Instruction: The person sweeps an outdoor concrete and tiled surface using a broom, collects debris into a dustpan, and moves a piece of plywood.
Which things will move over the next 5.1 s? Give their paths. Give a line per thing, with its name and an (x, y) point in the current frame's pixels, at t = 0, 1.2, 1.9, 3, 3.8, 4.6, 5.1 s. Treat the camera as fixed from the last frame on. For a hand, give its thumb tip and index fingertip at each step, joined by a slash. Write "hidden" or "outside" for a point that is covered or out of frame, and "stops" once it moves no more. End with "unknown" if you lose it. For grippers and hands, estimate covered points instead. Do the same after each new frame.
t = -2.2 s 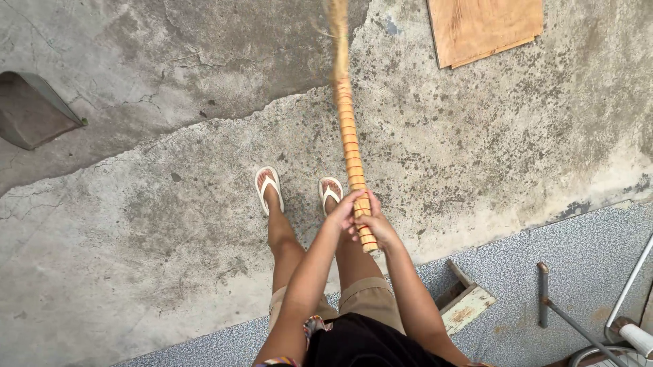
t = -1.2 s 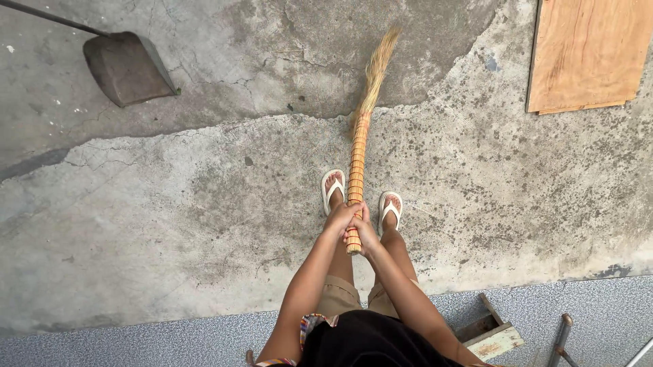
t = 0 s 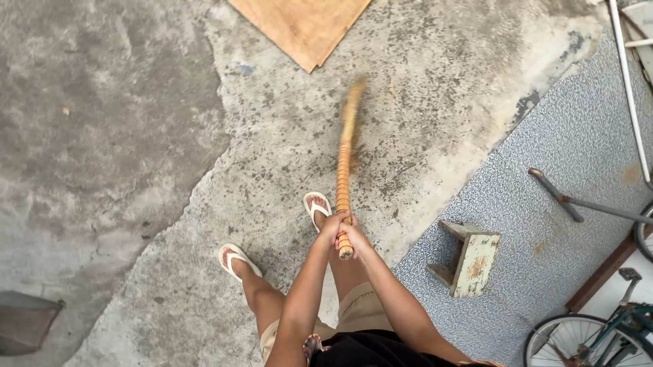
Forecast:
straw broom: (346, 148) (494, 4) outside outside outside outside outside
left hand: (349, 209)/(353, 217) (477, 101)/(469, 102) outside/(558, 11) outside outside outside outside
right hand: (340, 227)/(346, 214) (468, 107)/(478, 95) (542, 20)/(546, 14) outside outside outside outside

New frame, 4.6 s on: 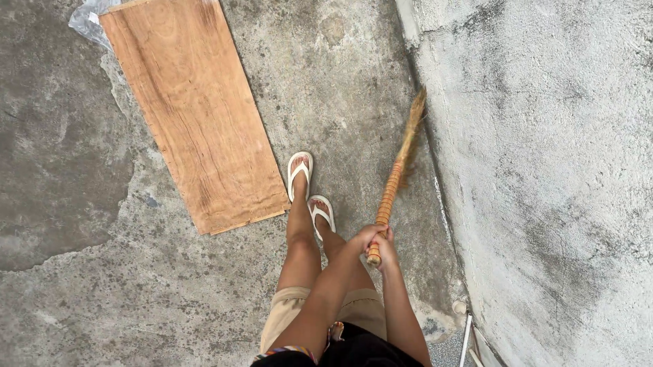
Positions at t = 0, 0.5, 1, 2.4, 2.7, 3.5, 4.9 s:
straw broom: (398, 166) (277, 67) (287, 42) (149, 335) (124, 323) (167, 263) (173, 254)
plain plywood board: (192, 114) (192, 114) (192, 114) (192, 114) (192, 114) (192, 114) (249, 190)
left hand: (390, 225)/(391, 230) (320, 165)/(318, 167) (315, 131)/(324, 136) (256, 310)/(257, 308) (227, 322)/(225, 323) (237, 297)/(226, 300) (242, 284)/(232, 288)
right hand: (371, 235)/(385, 221) (320, 187)/(324, 165) (308, 152)/(322, 136) (286, 243)/(286, 246) (263, 241)/(263, 244) (282, 201)/(284, 210) (304, 196)/(306, 202)

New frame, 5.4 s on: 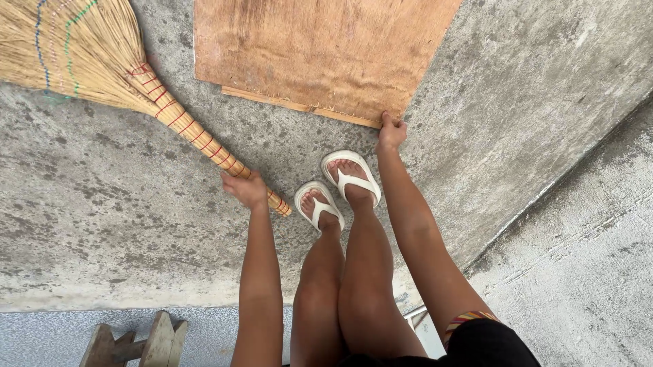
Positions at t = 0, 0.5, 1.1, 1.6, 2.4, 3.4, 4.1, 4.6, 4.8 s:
straw broom: (153, 90) (136, 87) stops
plain plywood board: (318, 49) (324, 42) (330, 47) (399, 69) hidden hidden hidden hidden hidden
left hand: (256, 173)/(220, 176) (232, 70)/(179, 53) (223, 80)/(190, 65) (232, 111)/(222, 115) (397, 188)/(370, 173) unknown
right hand: (386, 113)/(393, 118) (383, 116)/(394, 125) (396, 126)/(397, 126) (461, 155)/(457, 155) outside/(640, 241) unknown

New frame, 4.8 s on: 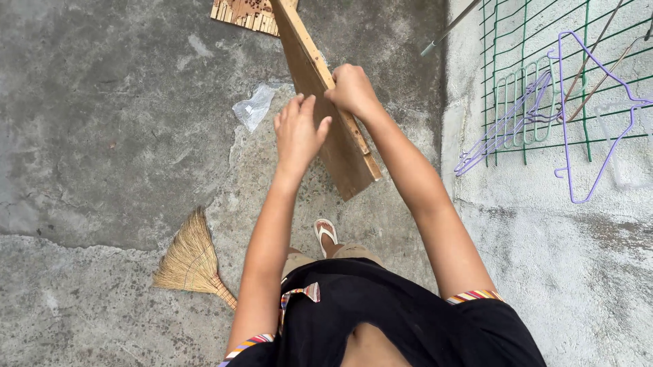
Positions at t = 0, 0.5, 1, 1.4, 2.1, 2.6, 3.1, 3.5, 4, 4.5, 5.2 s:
plain plywood board: (326, 102) (350, 128) (353, 124) (409, 180) (554, 326) outside (601, 361) (512, 253) stops
left hand: (329, 120)/(310, 96) (321, 108)/(317, 95) (317, 99)/(312, 84) (385, 157)/(382, 143) (533, 294)/(536, 278) (586, 362)/(594, 351) (621, 315)/(642, 310) (551, 302)/(558, 276) (483, 265)/(478, 235) (415, 287)/(410, 254) outside
right hand: (331, 92)/(337, 84) (373, 145)/(378, 140) (375, 138)/(388, 134) (427, 210)/(441, 208) (560, 361)/(577, 363) outside outside (571, 352)/(591, 357) (553, 319)/(602, 342) (456, 313)/(492, 312) outside/(297, 361)

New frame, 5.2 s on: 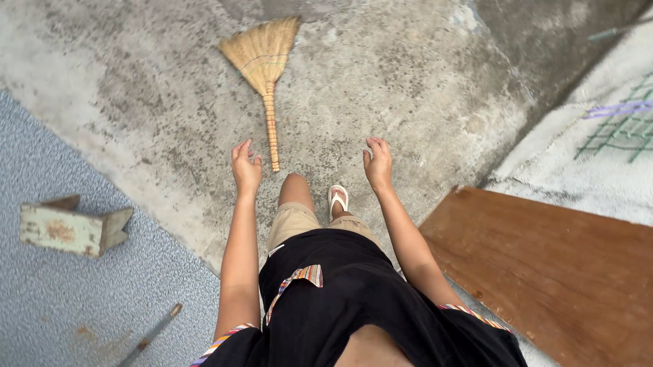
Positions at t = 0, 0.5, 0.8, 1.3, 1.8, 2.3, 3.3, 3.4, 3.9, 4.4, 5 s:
straw broom: (267, 90) (267, 90) (267, 90) (275, 120) (250, 93) (257, 89) (339, 211) (321, 173) (367, 183) (304, 150) (319, 65)
left hand: (258, 158)/(250, 141) (182, 170)/(182, 166) (205, 159)/(206, 155) (239, 166)/(227, 154) (261, 142)/(259, 145) (251, 158)/(249, 160) (224, 175)/(216, 169) (228, 177)/(220, 170) (248, 161)/(241, 149) (208, 123)/(202, 114) (214, 93)/(208, 81)
right hand: (365, 152)/(368, 139) (271, 147)/(271, 146) (277, 153)/(277, 152) (275, 161)/(285, 152) (243, 159)/(255, 157) (231, 187)/(232, 183) (288, 222)/(289, 225) (282, 206)/(284, 206) (330, 272)/(336, 273) (259, 166)/(259, 168) (300, 162)/(309, 156)

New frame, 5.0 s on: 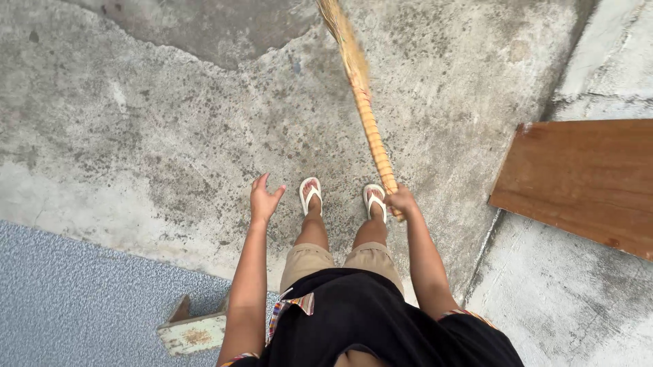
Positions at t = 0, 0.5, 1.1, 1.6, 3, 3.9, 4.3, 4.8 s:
straw broom: (363, 100) (515, 145) (477, 47) (568, 70) outside outside outside outside
left hand: (283, 183)/(266, 171) (370, 132)/(353, 105) (418, 109)/(396, 86) (415, 72)/(397, 47) outside outside outside outside
right hand: (385, 201)/(387, 188) (473, 166)/(477, 170) (498, 156)/(494, 146) (516, 111)/(518, 114) (537, 17)/(537, 21) outside outside outside

